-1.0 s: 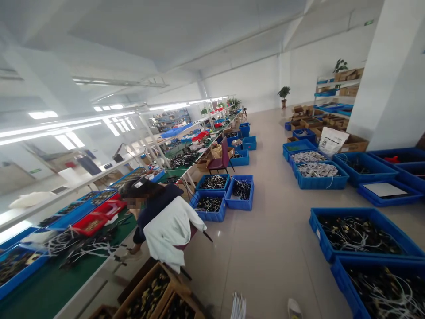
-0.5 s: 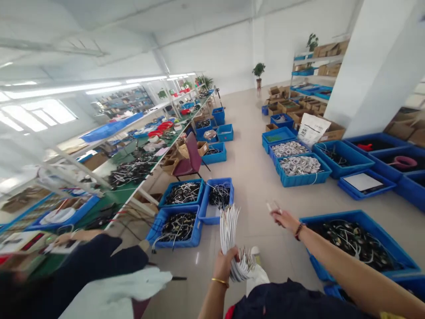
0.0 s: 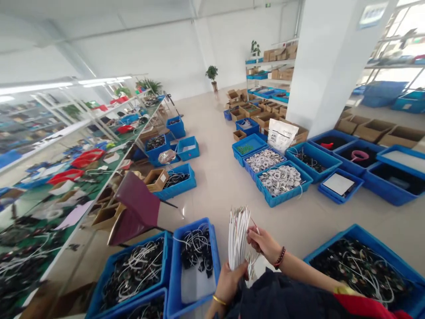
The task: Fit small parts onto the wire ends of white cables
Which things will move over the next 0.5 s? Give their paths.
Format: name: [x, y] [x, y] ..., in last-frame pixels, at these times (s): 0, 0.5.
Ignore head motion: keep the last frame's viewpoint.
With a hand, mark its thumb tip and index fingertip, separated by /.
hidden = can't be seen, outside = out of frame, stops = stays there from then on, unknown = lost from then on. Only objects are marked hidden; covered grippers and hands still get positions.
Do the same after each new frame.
bundle of white cables: [238, 244] [217, 178]
left hand: [248, 261]/[244, 269] [224, 182]/[222, 189]
right hand: [246, 230]/[245, 235] [220, 169]/[224, 173]

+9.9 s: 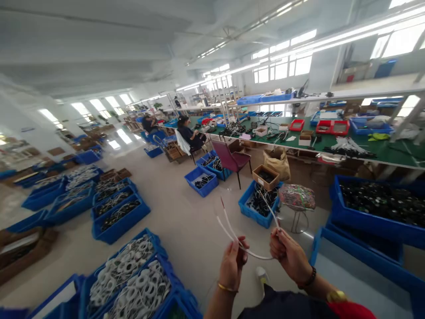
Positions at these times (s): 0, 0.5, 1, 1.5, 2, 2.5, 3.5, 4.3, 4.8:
white cable: [256, 256] [219, 200] [209, 168] [217, 153] [225, 138] [238, 130] [251, 128] [256, 137] [259, 132]
white cable: [269, 208] [241, 182] [219, 178] [212, 155] [225, 143] [234, 137] [250, 139] [261, 130] [261, 125]
left hand: [240, 241]/[246, 240] [209, 187]/[216, 191] [208, 166]/[213, 172] [216, 153]/[219, 159] [225, 137]/[226, 143] [239, 128]/[241, 134] [249, 126]/[252, 133] [254, 136]/[254, 139] [257, 131]/[259, 134]
right hand: [279, 230]/[273, 237] [238, 185]/[237, 191] [220, 174]/[222, 175] [216, 147]/[218, 151] [228, 137]/[228, 143] [235, 133]/[234, 138] [252, 135]/[252, 141] [265, 126]/[266, 131] [263, 121]/[263, 126]

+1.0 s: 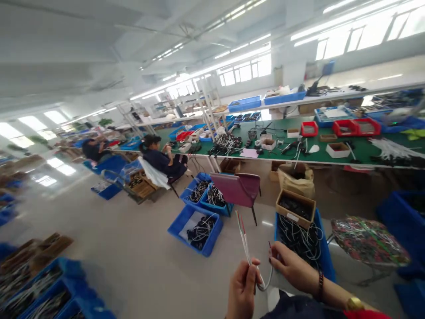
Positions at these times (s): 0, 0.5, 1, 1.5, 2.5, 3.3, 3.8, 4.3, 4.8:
white cable: [251, 264] [238, 202] [239, 168] [261, 153] [270, 144] [266, 151] [271, 144] [276, 138] [278, 139]
white cable: [271, 270] [238, 216] [247, 180] [261, 167] [283, 165] [281, 143] [275, 135] [298, 134] [296, 128]
left hand: [252, 265]/[259, 264] [240, 207]/[244, 213] [240, 169]/[242, 175] [266, 151]/[266, 159] [269, 141]/[273, 151] [262, 150]/[264, 154] [268, 143]/[271, 146] [268, 140]/[272, 142] [273, 145]/[275, 148]
right hand: [270, 259]/[270, 255] [238, 196]/[240, 200] [250, 170]/[249, 178] [262, 161]/[260, 169] [286, 158]/[284, 166] [283, 137]/[285, 143] [276, 129]/[276, 135] [301, 126]/[305, 133] [301, 122]/[303, 127]

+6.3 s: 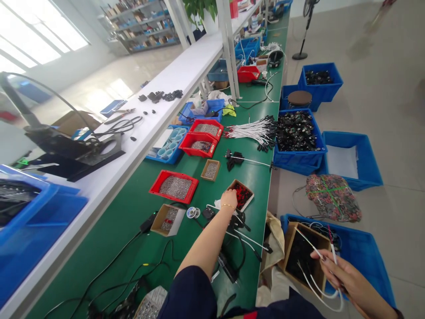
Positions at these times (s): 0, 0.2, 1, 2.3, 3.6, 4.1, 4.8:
white cable: [319, 253] [322, 256] [315, 266] outside outside outside [294, 265]
white cable: [337, 288] [342, 292] [350, 274] outside hidden hidden [324, 272]
small black cable fitting: hidden hidden [246, 249] outside outside outside [303, 268]
left hand: [239, 197]/[236, 195] [241, 195]/[238, 194] [246, 253]/[244, 253] outside outside outside [241, 196]/[238, 196]
right hand: [323, 255]/[313, 260] [326, 257]/[315, 261] [318, 270]/[305, 270] outside outside outside/[262, 318] [306, 267]/[305, 274]

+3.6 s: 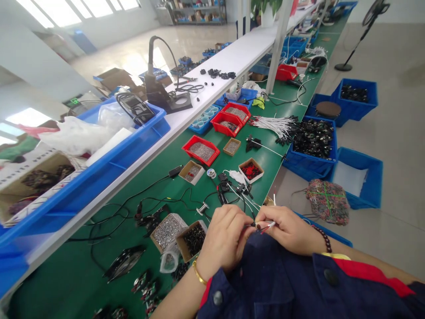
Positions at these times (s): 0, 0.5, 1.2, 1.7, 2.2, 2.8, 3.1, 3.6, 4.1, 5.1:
white cable: [264, 227] [260, 222] [282, 217] [287, 220] [283, 205] [265, 219] [264, 223] [264, 220] [264, 217] [254, 228]
white cable: hidden hidden [302, 224] [309, 229] [312, 212] [302, 222] [302, 225] [300, 217] [296, 215] [275, 225]
small black cable fitting: [253, 225] [258, 222] [287, 220] [294, 223] [291, 206] [274, 218] [273, 221] [273, 218] [272, 217] [259, 227]
left hand: [253, 227]/[252, 226] [255, 224]/[246, 226] [249, 174]/[246, 174] [250, 172]/[247, 171] [247, 190]/[248, 192] [226, 225]/[228, 224] [226, 225]/[226, 223] [227, 227]/[228, 226] [229, 230]/[231, 229] [241, 233]/[245, 233]
right hand: [259, 225]/[261, 232] [260, 225]/[257, 223] [290, 217]/[288, 225] [298, 221]/[292, 228] [295, 209]/[290, 211] [280, 219]/[275, 220] [280, 222]/[275, 224] [276, 219]/[271, 220] [275, 218]/[271, 216] [264, 229]/[262, 231]

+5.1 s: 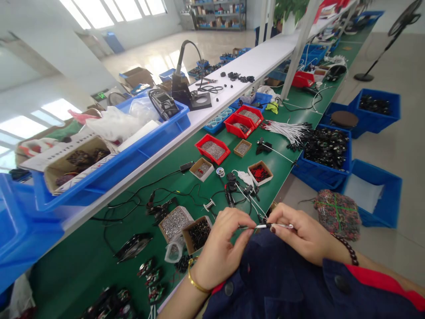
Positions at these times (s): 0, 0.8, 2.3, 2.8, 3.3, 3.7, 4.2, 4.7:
white cable: [263, 226] [264, 234] [267, 224] [283, 239] [287, 228] [280, 224] [270, 225] [272, 227]
white cable: [284, 226] [279, 232] [283, 218] [300, 237] [302, 228] [294, 217] [285, 214] [286, 216]
small red cable fitting: hidden [259, 235] [274, 225] [290, 241] [294, 232] [288, 225] [278, 225] [279, 226]
small black cable fitting: hidden hidden hidden hidden hidden [263, 186] [248, 203] [250, 205]
left hand: [250, 229]/[254, 230] [252, 236]/[252, 241] [245, 182]/[246, 185] [259, 178]/[256, 175] [263, 173]/[263, 173] [260, 188]/[260, 186] [248, 205]/[245, 203] [250, 208]/[251, 206]
right hand: [274, 228]/[271, 230] [267, 236]/[269, 238] [285, 217]/[279, 229] [303, 234]/[293, 248] [307, 229]/[296, 239] [302, 219]/[294, 228] [290, 218]/[284, 224] [288, 219]/[283, 227]

